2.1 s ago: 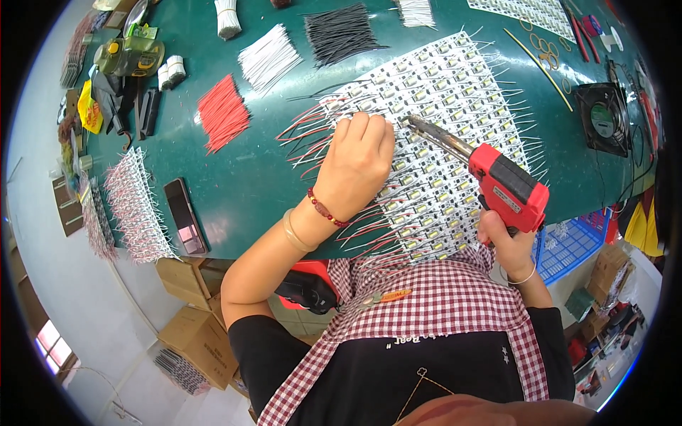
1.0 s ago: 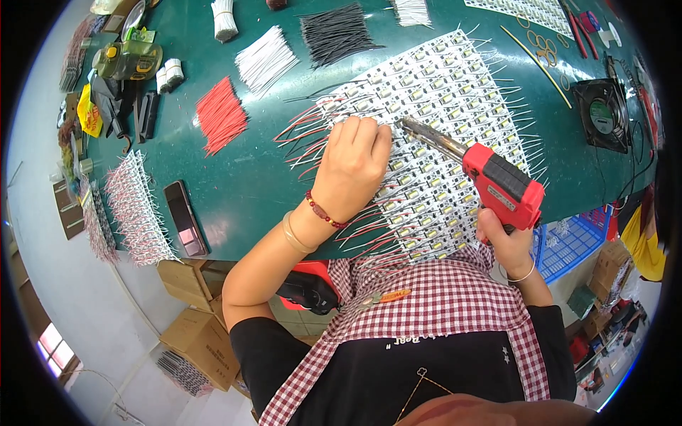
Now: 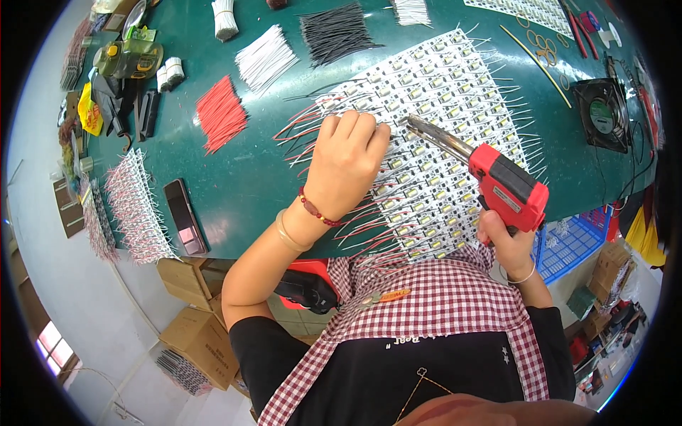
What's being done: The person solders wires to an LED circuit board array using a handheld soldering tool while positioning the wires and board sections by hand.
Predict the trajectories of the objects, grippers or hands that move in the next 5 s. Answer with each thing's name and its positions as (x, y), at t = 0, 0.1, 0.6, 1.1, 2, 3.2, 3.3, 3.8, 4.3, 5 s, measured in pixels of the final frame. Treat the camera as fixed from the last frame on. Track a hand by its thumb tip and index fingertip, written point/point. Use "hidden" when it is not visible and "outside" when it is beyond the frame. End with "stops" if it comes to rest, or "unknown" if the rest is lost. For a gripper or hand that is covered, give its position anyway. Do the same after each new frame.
red soldering gun: (503, 185) (509, 189) (507, 200) (505, 201) (511, 209) (502, 211) (501, 211) (501, 212) (511, 210) (507, 222)
left hand: (376, 147)/(381, 134) (375, 149)/(388, 131) (379, 154)/(393, 141) (384, 159)/(389, 144) (383, 161)/(394, 148) (386, 168)/(401, 151) (389, 170)/(398, 152) (391, 170)/(396, 155) (390, 168)/(394, 155) (372, 159)/(386, 150)
right hand: (485, 212)/(484, 191) (489, 215)/(486, 192) (488, 225)/(485, 208) (482, 228)/(481, 215) (490, 233)/(487, 208) (482, 235)/(481, 220) (482, 233)/(480, 228) (482, 234)/(480, 226) (488, 235)/(489, 207) (484, 245)/(485, 216)

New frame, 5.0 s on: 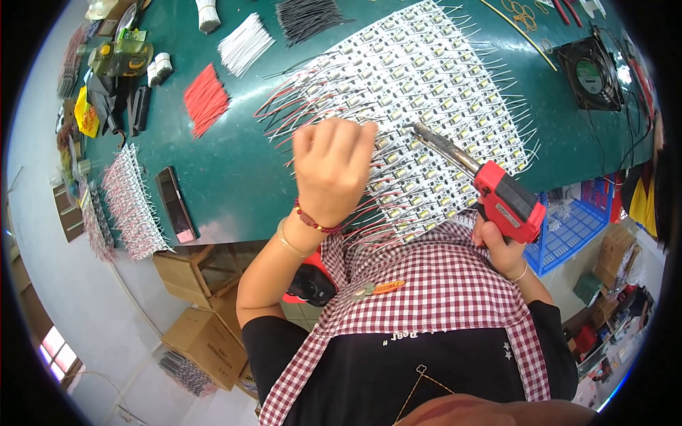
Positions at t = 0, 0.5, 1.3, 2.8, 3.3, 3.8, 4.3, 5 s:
red soldering gun: (505, 199) (501, 202) (499, 203) (496, 217) (488, 220) (491, 219) (509, 214) (496, 224)
left hand: (354, 134)/(367, 124) (375, 152)/(388, 136) (380, 152)/(382, 140) (376, 162)/(392, 144) (381, 161)/(395, 144) (384, 161)/(394, 143) (380, 160)/(389, 146) (381, 169)/(397, 157)
right hand: (482, 225)/(481, 195) (479, 227)/(478, 200) (470, 231)/(469, 215) (470, 240)/(469, 228) (467, 236)/(471, 223) (467, 237)/(468, 226) (482, 237)/(479, 206) (471, 247)/(470, 238)

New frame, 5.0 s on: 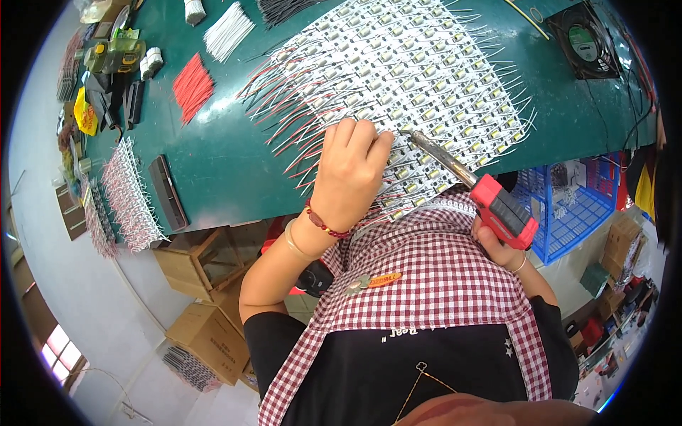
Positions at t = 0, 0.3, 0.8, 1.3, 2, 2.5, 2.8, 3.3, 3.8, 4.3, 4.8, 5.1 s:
red soldering gun: (500, 209) (496, 209) (499, 210) (509, 211) (506, 218) (504, 222) (508, 221) (508, 230) (506, 234) (511, 234) (511, 240) (505, 241)
left hand: (372, 150)/(388, 136) (371, 149)/(388, 135) (370, 147)/(388, 136) (371, 147)/(388, 136) (384, 160)/(399, 152) (388, 162)/(395, 154) (389, 165)/(392, 156) (393, 174)/(409, 163) (393, 172)/(407, 164) (390, 174)/(404, 163) (401, 181)/(413, 175) (402, 180)/(413, 175)
right hand: (473, 234)/(472, 224) (472, 232)/(471, 221) (473, 233)/(472, 224) (478, 233)/(477, 220) (478, 243)/(478, 233) (476, 242)/(478, 235) (479, 241)/(479, 234) (481, 249)/(483, 244) (479, 250)/(484, 243) stops

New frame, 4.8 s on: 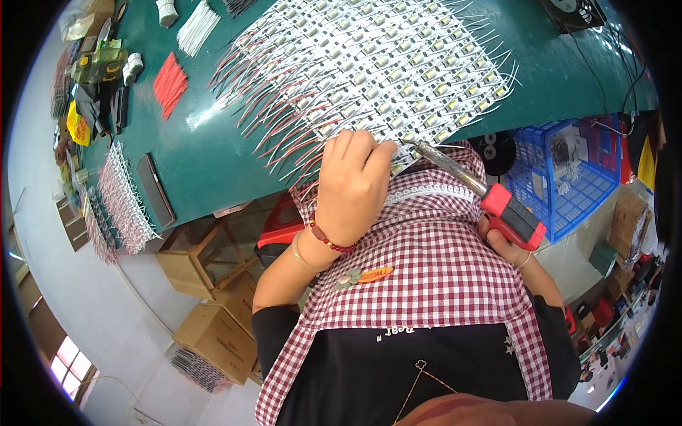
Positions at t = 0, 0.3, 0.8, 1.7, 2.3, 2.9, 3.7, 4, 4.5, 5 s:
red soldering gun: (510, 215) (503, 216) (506, 217) (559, 125) (551, 140) (516, 209) (500, 223) (517, 219) (552, 166) (558, 93)
left hand: (380, 155)/(392, 146) (381, 153)/(392, 146) (382, 152)/(391, 145) (216, 31)/(211, 30) (276, 58)/(273, 56) (389, 161)/(392, 158) (390, 159)/(394, 155) (390, 160)/(395, 157) (351, 168)/(361, 163) outside
right hand: (481, 235)/(485, 229) (479, 233)/(482, 223) (480, 233)/(485, 225) (553, 150)/(526, 124) (542, 171)/(516, 139) (493, 228)/(489, 216) (475, 224)/(482, 212) (484, 234)/(482, 225) (541, 185)/(517, 156) (552, 103)/(523, 88)

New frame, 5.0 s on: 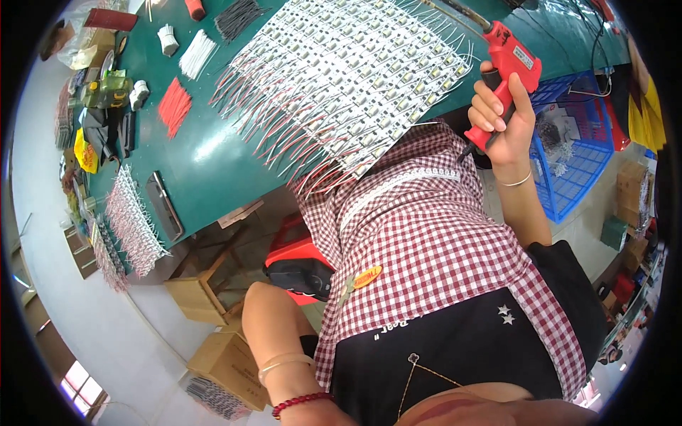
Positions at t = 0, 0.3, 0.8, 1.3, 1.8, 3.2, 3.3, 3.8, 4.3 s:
red soldering gun: (511, 60) (500, 44) (445, 53) (483, 33) (481, 26) (489, 21) (487, 22) (489, 22) (517, 6)
left hand: outside outside outside (178, 122)/(172, 118) (184, 114)/(179, 113) (179, 120)/(174, 121) (169, 123)/(165, 124) (158, 134)/(163, 127) (174, 125)/(181, 115)
right hand: (509, 71)/(476, 65) (506, 60)/(471, 54) (450, 69)/(414, 65) (481, 48)/(456, 34) (482, 39)/(458, 27) (495, 38)/(467, 23) (495, 40)/(467, 25) (495, 39)/(468, 25) (520, 37)/(487, 7)

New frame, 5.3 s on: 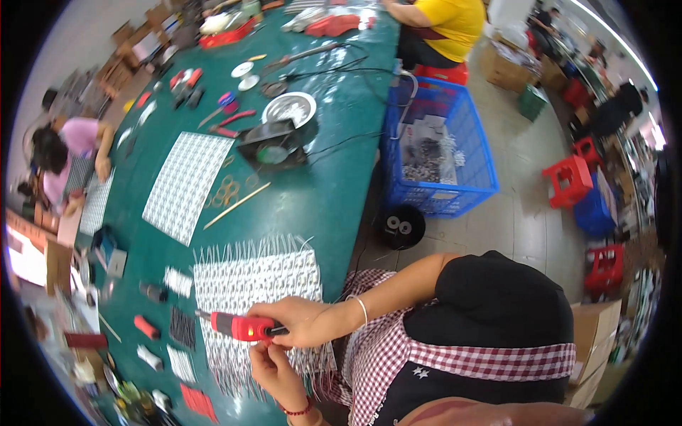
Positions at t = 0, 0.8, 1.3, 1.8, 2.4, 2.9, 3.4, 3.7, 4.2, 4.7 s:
red soldering gun: (242, 327) (256, 278) (260, 278) (252, 302) (250, 315) (254, 289) (250, 295) (247, 277) (229, 308) (233, 313)
small bunch of red wires: hidden hidden hidden hidden hidden hidden hidden hidden (212, 363) (209, 349)
left hand: (270, 345)/(274, 344) (268, 325)/(267, 315) (277, 317)/(277, 312) (278, 327)/(276, 317) (275, 334)/(274, 325) (267, 335)/(270, 328) (264, 338)/(268, 332) (231, 362)/(234, 364) (214, 371)/(208, 365) (213, 357)/(206, 351)
right hand: (272, 343)/(249, 319) (271, 316)/(265, 299) (282, 318)/(268, 289) (283, 322)/(263, 295) (277, 330)/(262, 307) (270, 328)/(271, 319) (262, 331)/(262, 321) (251, 310)/(262, 314) (237, 330)/(240, 320) (245, 336)/(251, 332)

